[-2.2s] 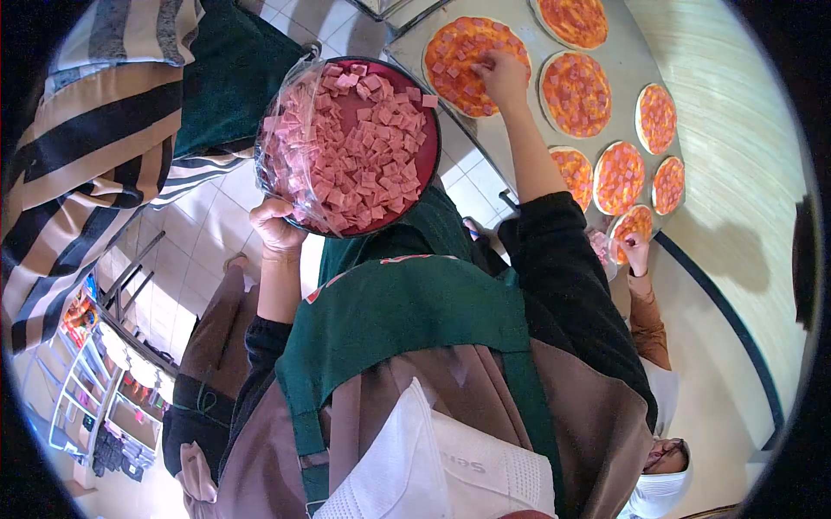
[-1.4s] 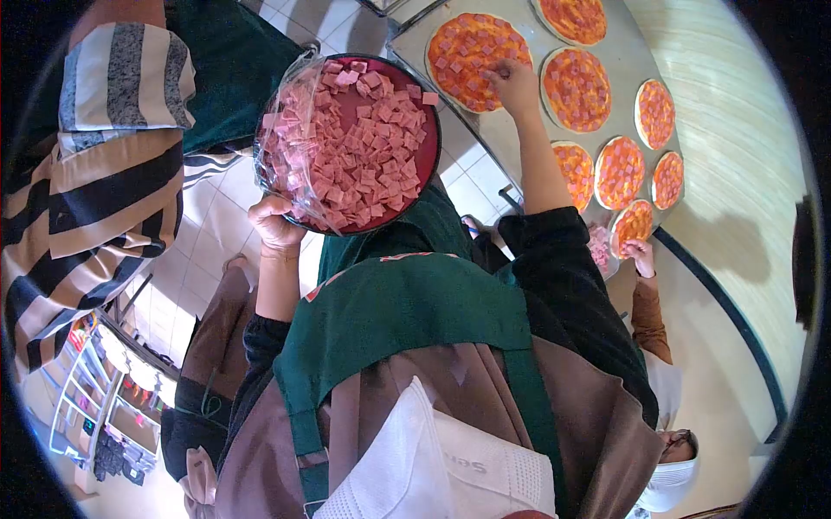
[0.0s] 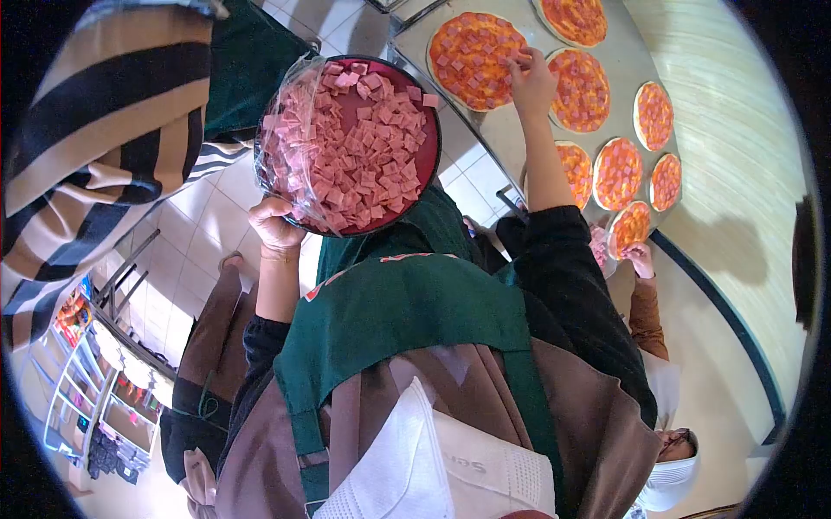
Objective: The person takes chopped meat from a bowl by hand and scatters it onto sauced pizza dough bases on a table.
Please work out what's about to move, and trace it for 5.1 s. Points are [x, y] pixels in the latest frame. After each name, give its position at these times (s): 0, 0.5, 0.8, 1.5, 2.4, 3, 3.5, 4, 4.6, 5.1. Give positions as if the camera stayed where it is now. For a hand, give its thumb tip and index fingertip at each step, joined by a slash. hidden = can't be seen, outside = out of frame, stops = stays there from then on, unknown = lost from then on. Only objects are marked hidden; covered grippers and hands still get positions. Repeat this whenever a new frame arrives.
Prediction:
red bowl of chopped meat with plastic wrap: [349, 145] [348, 153] [343, 172] [338, 290] [224, 323] [391, 242] [430, 145] [471, 51] [479, 18] outside
left hand: [279, 208]/[292, 151] [278, 218]/[290, 161] [274, 233]/[284, 179] [289, 345]/[292, 320] [194, 363]/[188, 334] [298, 272]/[332, 212] unknown
right hand: [511, 61]/[524, 53] [546, 69]/[551, 62] [572, 83]/[572, 69] [433, 211]/[431, 203] [247, 346]/[241, 334] [500, 205]/[498, 186] [626, 69]/[626, 63] [609, 21]/[610, 21] outside outside

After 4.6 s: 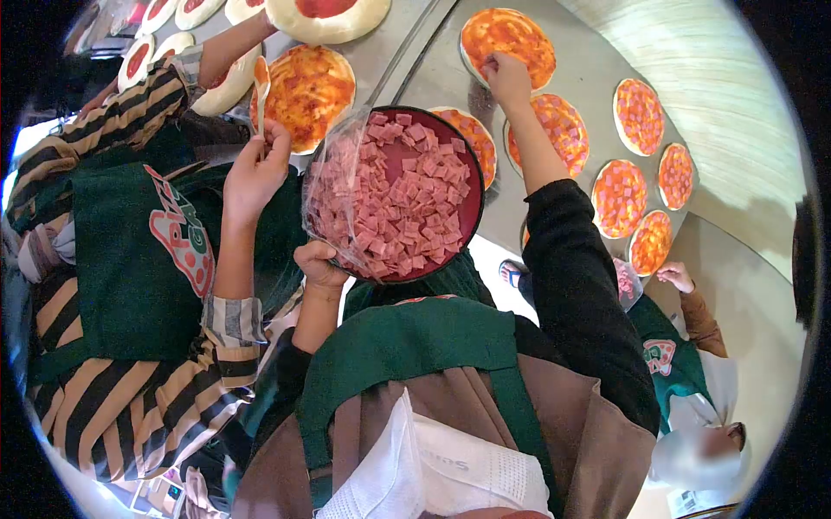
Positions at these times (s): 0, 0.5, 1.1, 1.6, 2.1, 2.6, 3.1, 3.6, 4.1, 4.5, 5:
red bowl of chopped meat with plastic wrap: [395, 195] [399, 162] [395, 167] [379, 188] [350, 200] [345, 201] [360, 185] [361, 183] [358, 173] [357, 164] [357, 158]
left hand: [257, 138]/[259, 123] [334, 218]/[347, 165] [341, 219]/[355, 162] [333, 237]/[345, 181] [309, 252]/[315, 198] [304, 258]/[310, 203] [312, 248]/[312, 196] [309, 248]/[311, 197] [305, 238]/[310, 190] [301, 232]/[308, 183] [302, 225]/[307, 176]
right hand: [487, 66]/[490, 62] [499, 64]/[499, 59] [402, 114]/[400, 95] [400, 143]/[389, 123] [364, 160]/[358, 144] [351, 173]/[341, 150] [475, 85]/[468, 72] [482, 62]/[483, 62] [471, 41]/[477, 41] [463, 40]/[472, 34] [464, 29]/[469, 21]

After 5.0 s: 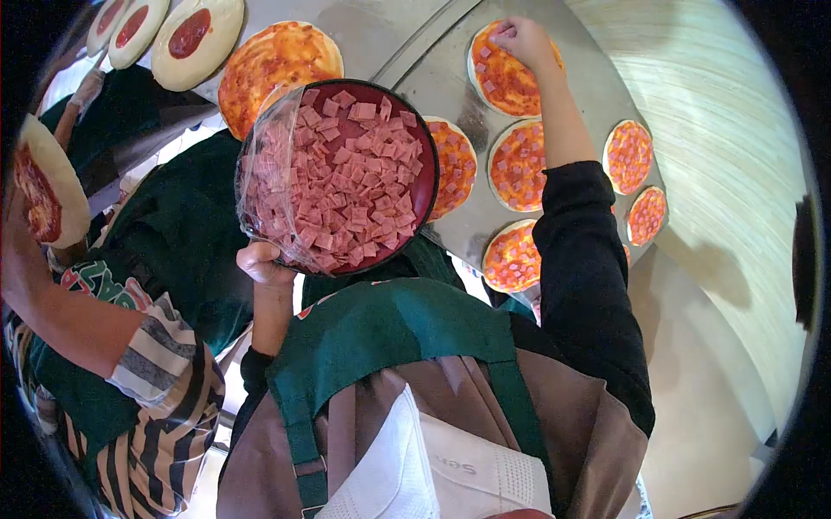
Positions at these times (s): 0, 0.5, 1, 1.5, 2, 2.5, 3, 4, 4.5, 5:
red bowl of chopped meat with plastic wrap: [338, 178] [339, 173] [340, 171] [343, 172] [346, 173] [355, 171] [366, 168] [373, 166] hidden hidden
right hand: [492, 39]/[499, 30] [513, 22]/[518, 15] [518, 14]/[515, 9] [514, 17]/[518, 12] [515, 19]/[515, 13] [546, 21]/[539, 15] [539, 22]/[541, 17] [550, 32]/[557, 29] [571, 44]/[569, 40] [569, 46]/[575, 44]

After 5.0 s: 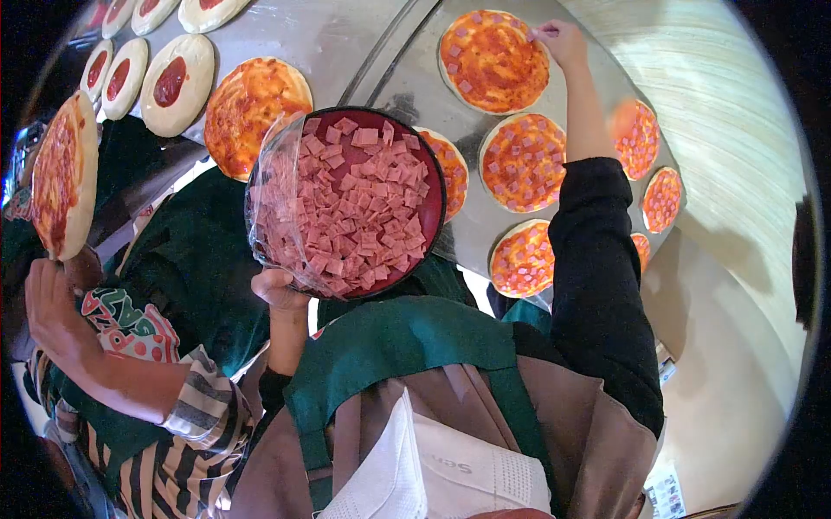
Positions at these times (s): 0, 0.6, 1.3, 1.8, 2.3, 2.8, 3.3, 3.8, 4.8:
red bowl of chopped meat with plastic wrap: hidden [354, 205] [355, 170] [366, 168] [360, 175] [354, 177] [336, 199] [341, 205] [362, 177]
right hand: [535, 31]/[542, 28] [539, 53]/[548, 46] [456, 105]/[453, 88] [407, 112]/[412, 91] [396, 126]/[398, 109] [464, 112]/[459, 99] [487, 108]/[489, 102] [501, 109]/[503, 101] [530, 99]/[534, 94]

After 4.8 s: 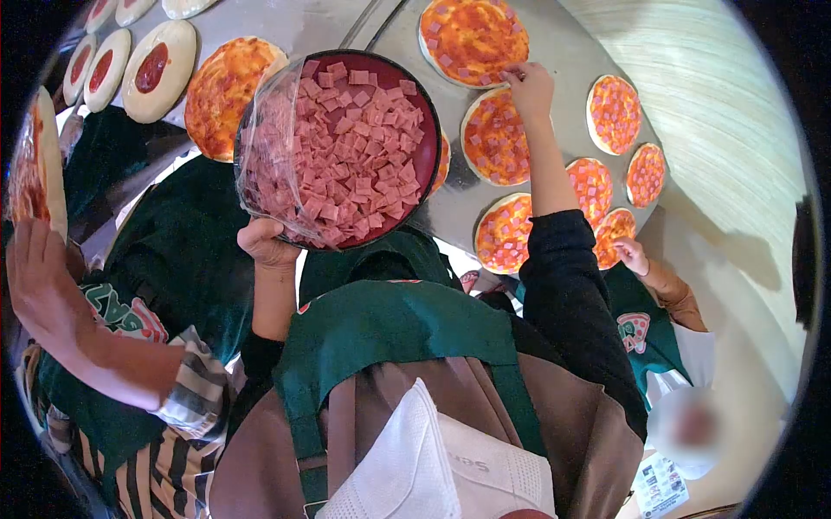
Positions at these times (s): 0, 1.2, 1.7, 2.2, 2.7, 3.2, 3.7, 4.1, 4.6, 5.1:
red bowl of chopped meat with plastic wrap: [338, 149] [337, 153] [338, 152] [338, 149] [339, 147] [318, 154] [287, 126] [290, 113] [294, 88] [300, 55]
sauced pizza base topped with meat: [441, 160] [441, 160] [441, 160] [441, 160] [441, 160] [441, 160] [441, 160] [441, 160] [413, 172] [420, 181]
right hand: [509, 72]/[513, 67] [525, 56]/[529, 54] [541, 45]/[541, 41] [524, 35]/[532, 35] [543, 27]/[542, 27] [488, 6]/[494, 0] [496, 113]/[496, 116] [459, 190]/[445, 190] [460, 181]/[433, 171] [451, 183]/[427, 166]

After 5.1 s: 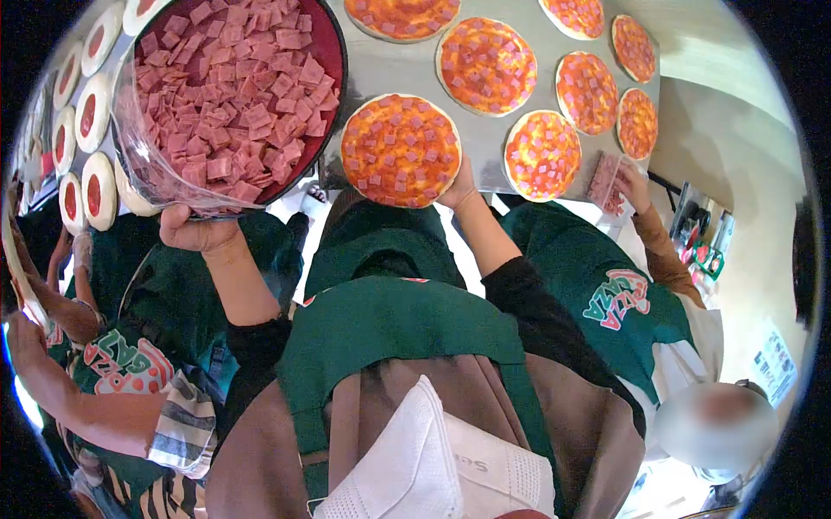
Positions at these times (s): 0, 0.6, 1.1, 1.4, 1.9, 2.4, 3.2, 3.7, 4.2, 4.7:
red bowl of chopped meat with plastic wrap: [230, 99] [209, 70] [230, 24] [241, 16] [232, 26] [210, 41] [209, 60] [211, 64] [235, 46] [252, 87]
sauced pizza base topped with meat: [401, 151] [446, 80] outside outside outside outside outside outside stops
left hand: [177, 215]/[173, 154] [156, 199]/[143, 140] [169, 147]/[166, 77] [176, 138]/[178, 67] [173, 141]/[165, 86] [157, 170]/[148, 106] [162, 192]/[150, 123] [160, 196]/[148, 131] [184, 158]/[174, 103] [214, 178]/[214, 104]
right hand: [449, 141]/[417, 135] [495, 79]/[460, 59] outside outside outside outside outside/[540, 4] outside outside [284, 65]/[266, 36]

